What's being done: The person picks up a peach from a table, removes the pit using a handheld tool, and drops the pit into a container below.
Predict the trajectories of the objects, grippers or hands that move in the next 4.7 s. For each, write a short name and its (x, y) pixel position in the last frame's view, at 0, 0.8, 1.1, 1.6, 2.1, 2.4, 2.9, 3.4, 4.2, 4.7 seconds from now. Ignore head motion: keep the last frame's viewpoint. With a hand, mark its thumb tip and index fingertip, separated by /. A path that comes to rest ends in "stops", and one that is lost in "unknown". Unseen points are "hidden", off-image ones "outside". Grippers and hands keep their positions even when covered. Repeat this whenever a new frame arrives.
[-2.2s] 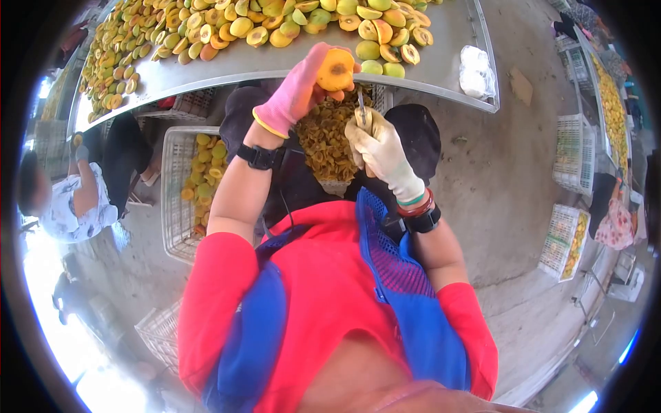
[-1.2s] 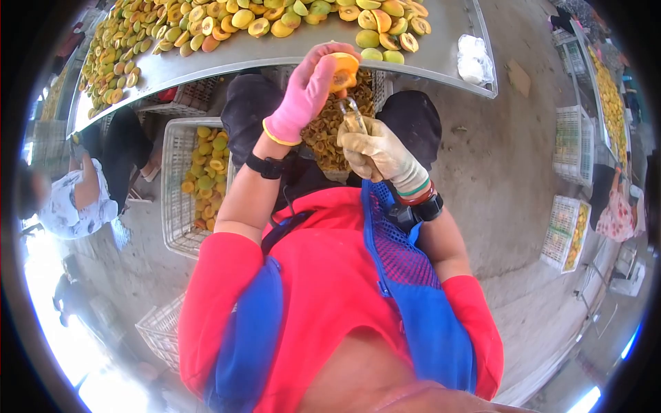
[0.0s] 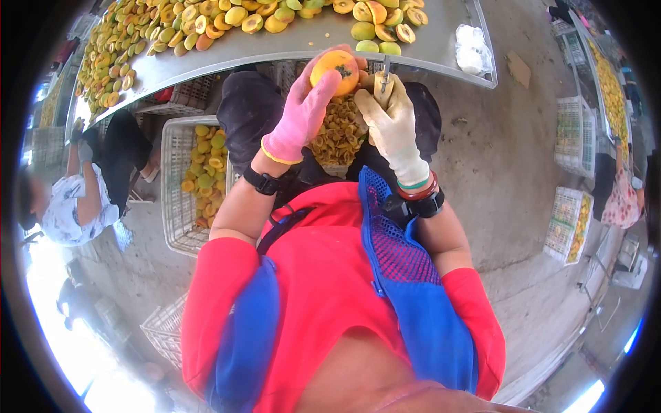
metal pitting tool: (384, 81) (355, 92) (351, 98) (344, 109) (336, 119) (316, 119) (336, 120) (349, 112) (357, 114) (356, 110)
orange peach half with dark spot: (336, 72) (333, 73) (335, 77) (342, 83) (281, 76) (283, 96) (308, 103) (334, 88) (342, 88) (290, 74)
left hand: (336, 72)/(348, 51) (332, 70)/(346, 47) (337, 75)/(349, 50) (323, 74)/(354, 56) (248, 68)/(282, 46) (250, 84)/(289, 64) (293, 107)/(320, 71) (328, 85)/(349, 64) (333, 79)/(359, 68) (270, 63)/(292, 52)
right hand: (358, 96)/(362, 81) (339, 114)/(343, 114) (334, 122)/(339, 124) (330, 131)/(335, 135) (322, 142)/(329, 142) (315, 136)/(325, 126) (329, 138)/(334, 124) (338, 135)/(343, 132) (353, 133)/(354, 144) (348, 134)/(352, 134)

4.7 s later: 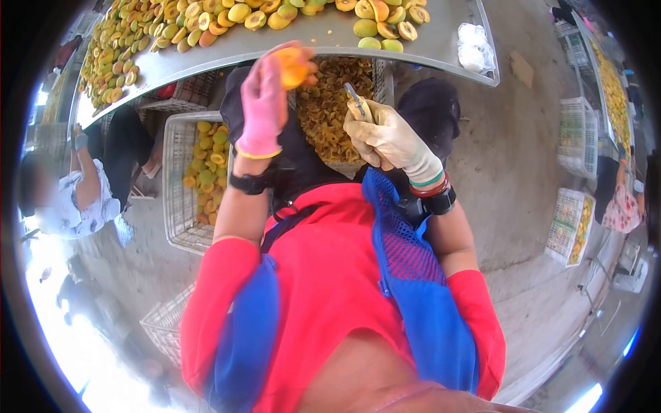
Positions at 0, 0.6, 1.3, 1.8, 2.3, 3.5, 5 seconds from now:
metal pitting tool: (356, 103) (425, 48) (438, 13) (395, 12) (402, 12) (354, 73) (348, 104)
large yellow peach half: hidden hidden hidden hidden (340, 5) (333, 59) (345, 77)
left hand: (271, 56)/(294, 45) (191, 104)/(174, 99) (397, 17)/outside (365, 24)/(368, 2) (348, 5)/(341, 6) (305, 32)/(343, 31) (306, 52)/(359, 56)
right hand: (348, 126)/(352, 127) (410, 53)/(412, 59) (429, 15)/(433, 14) (393, 13)/(398, 9) (399, 12)/(403, 9) (350, 96)/(346, 91) (331, 122)/(338, 125)

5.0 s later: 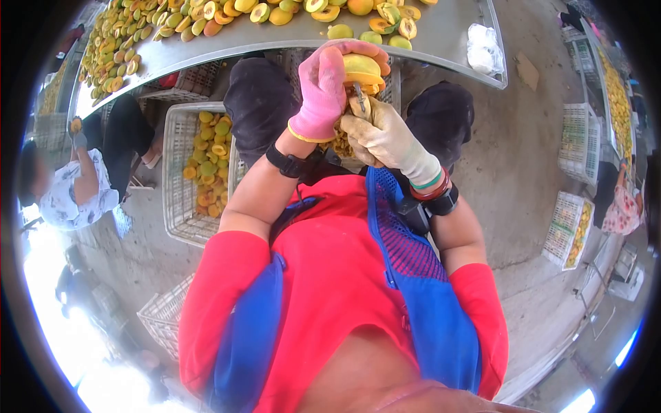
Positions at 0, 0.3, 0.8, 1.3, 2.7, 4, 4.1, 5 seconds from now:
metal pitting tool: (360, 101) (358, 106) (342, 106) (354, 98) (370, 84) (353, 113) (351, 113) (357, 112)
large yellow peach half: (360, 73) (362, 80) (344, 71) hidden hidden hidden hidden hidden
yellow peach half: (325, 13) (325, 13) (325, 13) (325, 13) (353, 71) (352, 88) (352, 87) hidden
left hand: (324, 46)/(374, 53) (346, 58)/(379, 65) (307, 27)/(362, 51) (174, 100)/(159, 110) (364, 60)/(371, 54) (337, 55)/(367, 83) (335, 55)/(364, 81) (181, 77)/(170, 86)
right hand: (342, 118)/(350, 121) (343, 122)/(349, 125) (333, 127)/(337, 130) (343, 110)/(348, 117) (361, 108)/(360, 101) (338, 125)/(346, 126) (337, 125)/(344, 131) (348, 128)/(355, 134)

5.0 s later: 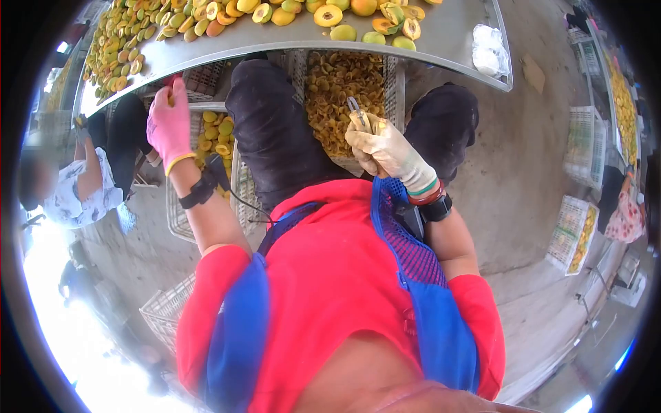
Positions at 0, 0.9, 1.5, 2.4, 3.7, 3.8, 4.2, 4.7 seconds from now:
metal pitting tool: (357, 116) (364, 105) (384, 90) (374, 109) (366, 145) (363, 153) (349, 126) (350, 98)
yellow-orange peach half: (328, 15) (343, 11) (371, 67) (375, 87) hidden hidden (259, 90) hidden
left hand: (181, 80)/(171, 89) (349, 22)/outside (345, 46)/(381, 43) (348, 61)/(391, 72) (387, 113)/(383, 119) (385, 117)/(381, 123) (222, 49)/(281, 53) (252, 71)/(246, 68)
right hand: (347, 133)/(355, 139) (353, 120)/(358, 125) (368, 119)/(364, 106) (357, 126)/(357, 125) (352, 159)/(354, 162) (350, 165)/(351, 167) (336, 140)/(340, 136) (343, 108)/(352, 106)

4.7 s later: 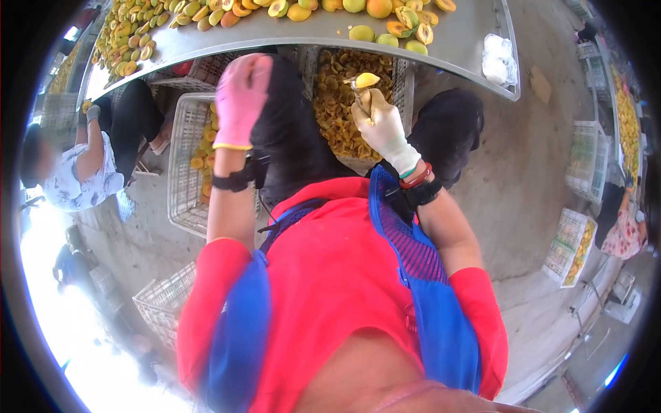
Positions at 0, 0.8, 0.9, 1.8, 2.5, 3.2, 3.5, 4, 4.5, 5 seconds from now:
metal pitting tool: (362, 96) (389, 99) (381, 96) (385, 100) (379, 109) (373, 112) (371, 115) (368, 104) (373, 99) (377, 98)
green-yellow peach half: (362, 34) (363, 22) (362, 28) (375, 79) (381, 86) (380, 89) (381, 86) (335, 54) hidden hidden
left hand: (269, 61)/(262, 58) (361, 7)/(373, 17) (347, 6)/(375, 21) (352, 36)/(395, 68) (362, 34)/(395, 75) (376, 47)/(393, 78) (370, 37)/(396, 75) (300, 25)/(343, 28) (206, 59)/(201, 54) (374, 18)/(359, 16)
right hand: (354, 106)/(364, 104) (381, 109)/(383, 106) (375, 117)/(375, 111) (371, 119)/(377, 117) (366, 121)/(369, 120) (357, 124)/(365, 127) (359, 132)/(365, 143) (355, 122)/(361, 128) (359, 115)/(369, 112) (370, 106)/(378, 109)

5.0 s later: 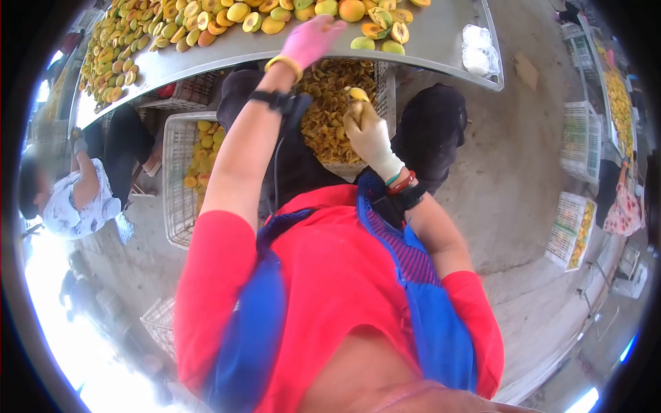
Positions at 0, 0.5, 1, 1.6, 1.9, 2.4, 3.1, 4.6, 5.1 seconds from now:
metal pitting tool: (354, 105) (359, 111) (343, 100) (347, 105) (347, 105) (339, 121) (335, 125) (296, 67) hidden
orange peach half with leaf: (374, 31) (375, 26) (322, 73) (329, 89) (334, 86) (330, 99) (290, 92) hidden hidden
left hand: (344, 24)/(330, 23) (375, 36)/(360, 21) (328, 77)/(326, 62) (329, 75)/(341, 75) (327, 73)/(344, 74) (339, 91)/(345, 87) (276, 67)/(300, 67) (345, 123)/(343, 114) (344, 123)/(341, 118)
right hand: (347, 114)/(356, 116) (352, 125)/(356, 126) (333, 115)/(335, 118) (336, 114)/(343, 117) (335, 122)/(338, 121) (330, 138)/(337, 136) (328, 138)/(338, 140) (257, 126)/(269, 113) unknown

